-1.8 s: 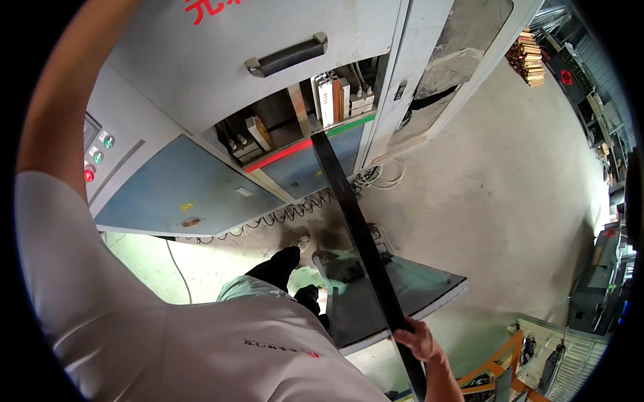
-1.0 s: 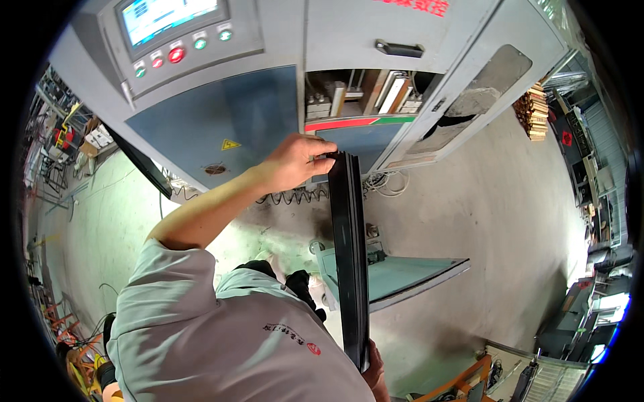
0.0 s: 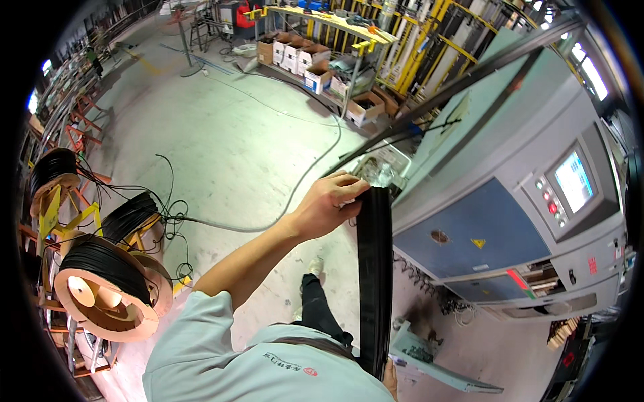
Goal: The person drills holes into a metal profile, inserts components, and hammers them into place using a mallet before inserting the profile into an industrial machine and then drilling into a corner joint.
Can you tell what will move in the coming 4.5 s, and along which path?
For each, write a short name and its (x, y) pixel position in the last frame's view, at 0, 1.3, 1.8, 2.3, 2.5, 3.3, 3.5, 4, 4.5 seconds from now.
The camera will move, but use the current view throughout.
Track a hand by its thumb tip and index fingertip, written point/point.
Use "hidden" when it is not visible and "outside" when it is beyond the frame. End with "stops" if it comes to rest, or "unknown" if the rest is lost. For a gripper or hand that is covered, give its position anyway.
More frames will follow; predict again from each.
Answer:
long black metal profile: (375, 276) (268, 53) (287, 39) (297, 20) (298, 22) (319, 31) (315, 26) (306, 24) (308, 23)
left hand: (356, 205)/(371, 187) (267, 49)/(270, 37) (285, 43)/(287, 51) (295, 20)/(299, 23) (297, 19)/(299, 22) (303, 20)/(305, 25) (306, 21)/(308, 27) stops
right hand: (366, 377)/(389, 356) (280, 102)/(297, 97) (286, 43)/(289, 49) (301, 23)/(303, 28) (305, 28)/(309, 35) (323, 24)/(324, 32) (325, 25)/(329, 34) (308, 7)/(315, 7) (312, 4)/(314, 3)

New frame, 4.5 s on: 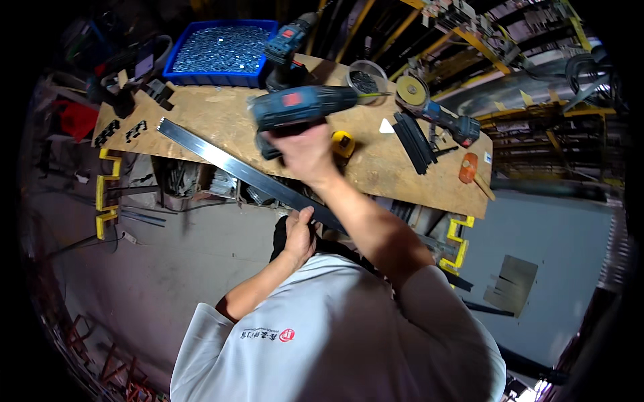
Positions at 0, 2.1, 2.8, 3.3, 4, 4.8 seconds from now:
long black metal profile: (297, 202) (402, 240) (433, 254) (436, 244) (409, 229) (412, 228)
cordless drill with long bit: (297, 111) (410, 140) stops
left hand: (310, 208)/(312, 203) (380, 241)/(385, 225) (405, 245)/(411, 235) (404, 237)/(412, 226) (410, 244)/(413, 226) (431, 222)/(419, 212)
right hand: (270, 137)/(274, 122) (466, 280)/(472, 282) (473, 274)/(469, 271) (475, 266)/(478, 262) (470, 276)/(470, 274) (444, 260)/(466, 245)

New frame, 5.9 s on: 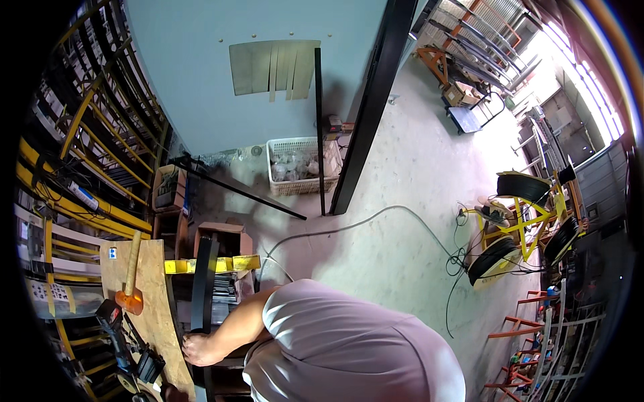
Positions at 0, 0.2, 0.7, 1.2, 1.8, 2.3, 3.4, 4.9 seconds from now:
long black metal profile: (200, 364) (203, 379) (204, 373) (210, 399) outside (207, 399) (207, 399) (217, 348)
left hand: (183, 374)/(181, 367) (184, 378)/(182, 372) (194, 396)/(193, 391) outside unknown
right hand: (197, 360)/(192, 353) (196, 360)/(191, 353) (198, 349)/(194, 343) (216, 352)/(181, 346) (211, 368)/(187, 368) outside outside/(175, 401) (220, 246)/(211, 232)

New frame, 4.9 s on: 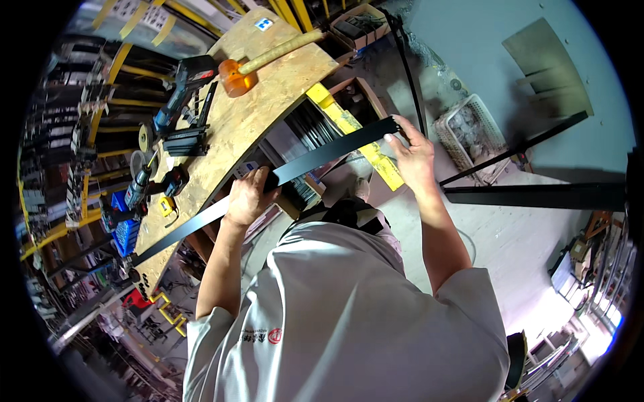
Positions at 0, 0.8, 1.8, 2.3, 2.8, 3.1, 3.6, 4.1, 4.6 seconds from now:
long black metal profile: (264, 183) (228, 207) (235, 203) (250, 188) (237, 199) stops
short black insert strip: hidden hidden (289, 194) (338, 149) (348, 47) (362, 37) (329, 105) (326, 167) (320, 160)
left hand: (276, 192)/(269, 172) (270, 204)/(256, 178) (259, 204)/(257, 189) (307, 171)/(305, 159) (254, 140)/(269, 141) (249, 171)/(262, 168) (258, 154)/(238, 127) (293, 183)/(292, 163) (293, 182)/(288, 162)
right hand: (389, 137)/(396, 117) (216, 125)/(219, 114) (327, 195)/(324, 185) (373, 149)/(371, 134) (397, 65)/(403, 81) (369, 59)/(371, 71) (348, 97)/(356, 91) (357, 162)/(358, 150) (354, 151)/(350, 136)

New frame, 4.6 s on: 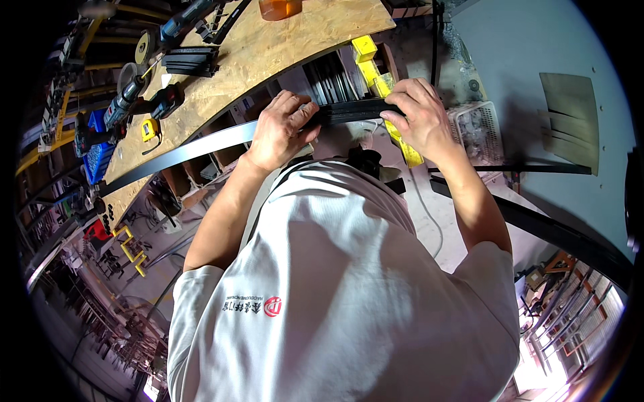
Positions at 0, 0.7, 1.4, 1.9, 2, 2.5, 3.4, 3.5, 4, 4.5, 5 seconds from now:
long black metal profile: (245, 134) (242, 134) (243, 133) (277, 123) (277, 124) (268, 127) (272, 126) (270, 128) (273, 125) (281, 126) (286, 124)
orange mallet with wooden handle: (282, 7) (282, 7) outside (534, 133) (522, 136) (504, 111) (502, 102) (505, 112) (456, 141) (455, 138) (455, 136)
left hand: (312, 130)/(316, 107) (311, 136)/(311, 114) (321, 144)/(316, 110) (361, 137)/(356, 90) (359, 132)/(358, 90) (342, 125)/(351, 95) (341, 128)/(349, 96) (341, 128)/(347, 96) (345, 125)/(347, 96) stops
right hand: (390, 115)/(392, 100) (400, 119)/(400, 98) outside (533, 113)/(531, 117) (522, 118)/(518, 122) (505, 96)/(500, 100) (509, 89)/(505, 90) (507, 98)/(504, 97) (454, 159)/(459, 136) (455, 155)/(455, 131) (454, 149)/(453, 127)

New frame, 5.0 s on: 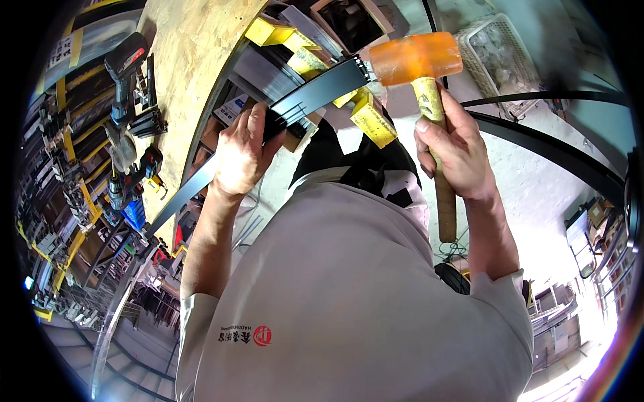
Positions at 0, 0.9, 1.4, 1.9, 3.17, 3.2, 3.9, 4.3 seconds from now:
long black metal profile: (221, 164) (156, 218) (188, 193) (219, 162) (163, 215) stops
orange mallet with wooden handle: (427, 92) (241, 129) (157, 255) (166, 257) (161, 245) (161, 244) (157, 237) (157, 235)
left hand: (280, 134)/(266, 105) (289, 219)/(259, 150) (167, 263)/(169, 249) (169, 263)/(171, 253) (164, 249)/(164, 243) (164, 249)/(164, 242) (161, 243)/(162, 238) (162, 240)/(161, 235)
right hand: (422, 119)/(421, 79) (319, 206)/(263, 129) (233, 174)/(211, 155) (315, 120)/(289, 108) (168, 220)/(158, 214) stops

